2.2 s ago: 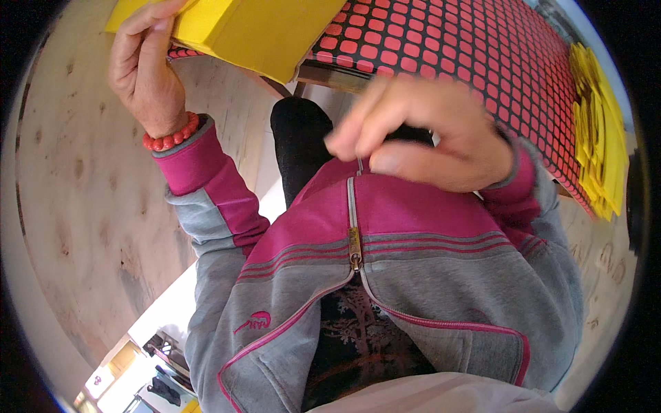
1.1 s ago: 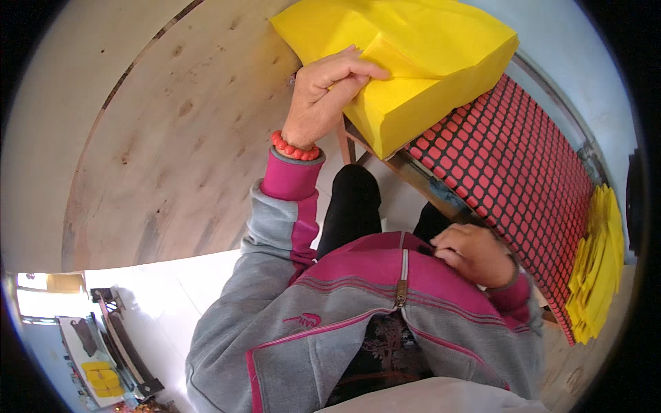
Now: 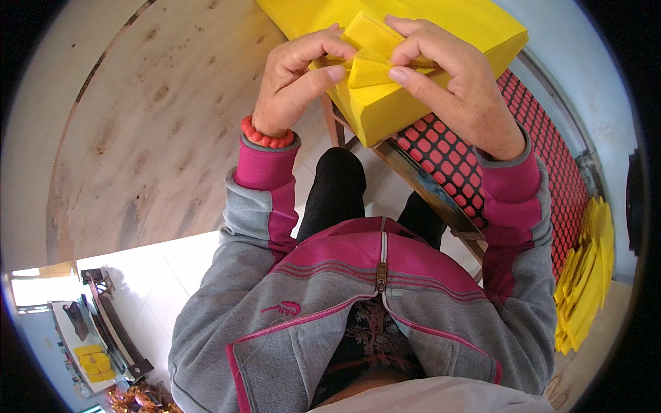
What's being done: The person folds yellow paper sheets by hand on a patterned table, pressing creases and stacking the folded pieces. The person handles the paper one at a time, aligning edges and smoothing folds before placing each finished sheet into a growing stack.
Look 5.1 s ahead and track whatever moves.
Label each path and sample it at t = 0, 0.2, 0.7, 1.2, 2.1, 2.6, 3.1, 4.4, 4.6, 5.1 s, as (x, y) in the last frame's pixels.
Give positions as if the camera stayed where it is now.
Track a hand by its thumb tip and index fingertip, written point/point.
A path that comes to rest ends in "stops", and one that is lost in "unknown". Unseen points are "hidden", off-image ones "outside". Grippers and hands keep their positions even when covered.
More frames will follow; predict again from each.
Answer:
thin bunch of yellow sheets: (398, 19) (393, 15) (392, 14) (391, 14) (390, 15) (390, 15) (390, 17) (380, 49) (391, 39) (383, 20)
left hand: (334, 72)/(348, 62) (343, 66)/(348, 60) (338, 49)/(336, 38) (344, 59)/(342, 51) (339, 63)/(343, 57) (340, 53)/(332, 40) (327, 66)/(349, 61) (318, 51)/(339, 41) (324, 55)/(348, 47) (335, 62)/(364, 57)
right hand: (403, 73)/(406, 64) (403, 74)/(407, 62) (399, 73)/(397, 64) (398, 67)/(399, 54) (393, 73)/(400, 62) (394, 78)/(397, 67) (392, 78)/(395, 72) (429, 197)/(435, 191) (407, 234)/(410, 223) (402, 81)/(399, 68)

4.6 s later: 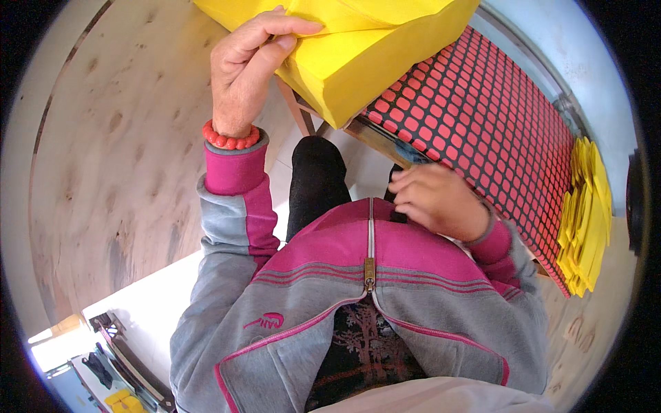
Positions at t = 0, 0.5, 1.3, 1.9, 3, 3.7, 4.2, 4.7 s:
thin bunch of yellow sheets: (341, 10) outside outside outside outside outside outside outside
left hand: (273, 42)/(297, 28) (285, 45)/(315, 34) (284, 44)/(287, 34) (267, 41)/(268, 31) (273, 41)/(270, 32) (300, 50)/(295, 44) (294, 40)/(289, 32) (305, 48)/(297, 19)
right hand: (398, 211)/(399, 199) (361, 50)/(355, 36) (362, 45)/(366, 30) (354, 47)/(359, 36) (354, 47)/(357, 34) (353, 43)/(355, 31) (358, 32)/outside (361, 34)/(357, 17)

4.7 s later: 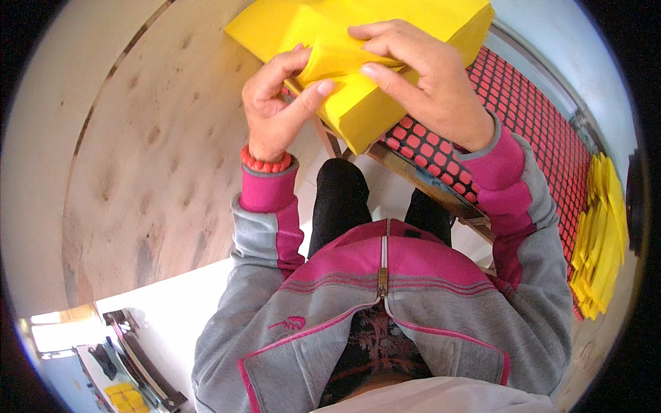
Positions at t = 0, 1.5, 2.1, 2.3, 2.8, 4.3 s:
thin bunch of yellow sheets: (351, 21) (366, 21) (337, 41) hidden hidden (336, 34)
left hand: (326, 82)/(318, 55) (301, 61)/(307, 52) (300, 71)/(318, 67) (275, 63)/(290, 53) (278, 60)/(293, 49) (303, 75)/(328, 70)
right hand: (374, 69)/(370, 54) (369, 81)/(370, 71) (375, 86)/(373, 62) (402, 182)/(402, 166) (435, 175)/(438, 167) (360, 86)/(364, 74)

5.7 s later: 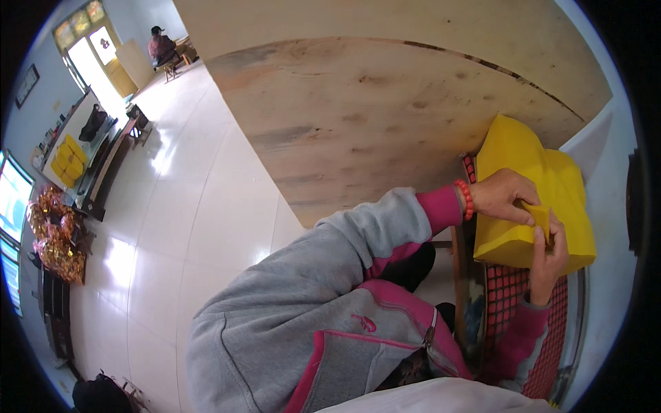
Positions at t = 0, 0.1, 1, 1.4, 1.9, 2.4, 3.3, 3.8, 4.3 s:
thin bunch of yellow sheets: (547, 186) (544, 184) (546, 183) (557, 196) (566, 208) (573, 217) (524, 334) stops
left hand: (527, 225)/(535, 209) (528, 223)/(535, 209) (529, 218)/(538, 205) (524, 209)/(532, 204) (530, 198)/(537, 194) (546, 199)/(556, 183) (496, 389)/(499, 384) (494, 402)/(495, 401) (495, 400)/(500, 400)
right hand: (540, 228)/(543, 221) (541, 229)/(543, 221) (544, 226)/(545, 219) (539, 222)/(544, 214) (541, 219)/(553, 211) (579, 263)/(554, 243) (551, 353)/(550, 348) (551, 350)/(548, 352) (555, 354)/(552, 353)

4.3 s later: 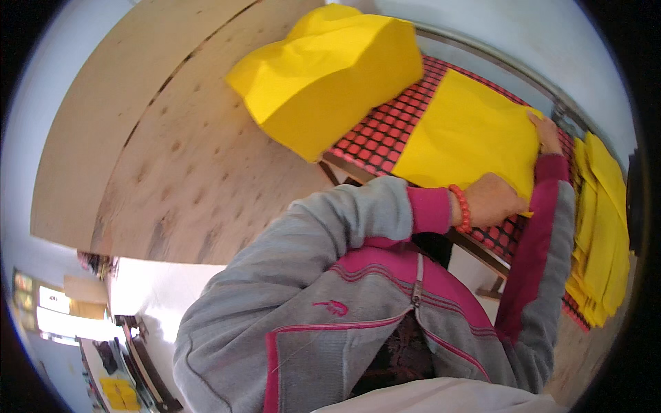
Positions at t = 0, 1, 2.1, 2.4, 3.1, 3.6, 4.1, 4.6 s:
thin bunch of yellow sheets: (475, 136) (471, 148) (470, 169) (477, 166) (476, 164) (474, 165) (479, 155) (481, 162)
left hand: (508, 215)/(513, 210) (496, 228)/(502, 221) (493, 153)/(501, 118) (499, 147)/(503, 119) (498, 155)/(511, 129) (497, 172)/(510, 151) (488, 196)/(514, 162) (494, 171)/(506, 140)
right hand: (529, 112)/(528, 115) (521, 101)/(520, 102) (518, 122)/(521, 125) (518, 131)/(526, 129) (515, 186)/(519, 187) (512, 186)/(524, 185) (523, 162)/(522, 171) (523, 133)/(531, 145)

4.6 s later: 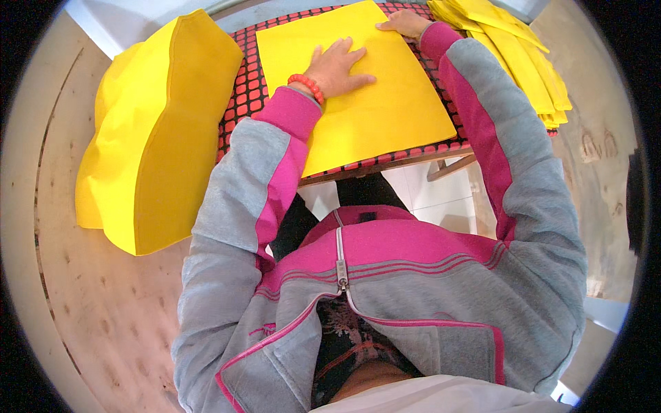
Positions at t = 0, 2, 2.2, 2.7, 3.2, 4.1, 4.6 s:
thin bunch of yellow sheets: (353, 85) (365, 84) (365, 86) (362, 82) (359, 87) (367, 91) (365, 95)
left hand: (375, 84)/(364, 49) (363, 95)/(362, 64) (363, 94)/(366, 63) (364, 100)/(363, 68) (366, 93)/(352, 60) (370, 95)/(369, 68) (369, 97)/(368, 69)
right hand: (374, 31)/(388, 36) (423, 60)/(422, 73) (420, 86)/(423, 80) (404, 34)/(406, 47) (377, 26)/(381, 19) (415, 41)/(409, 52) (418, 75)/(423, 66)

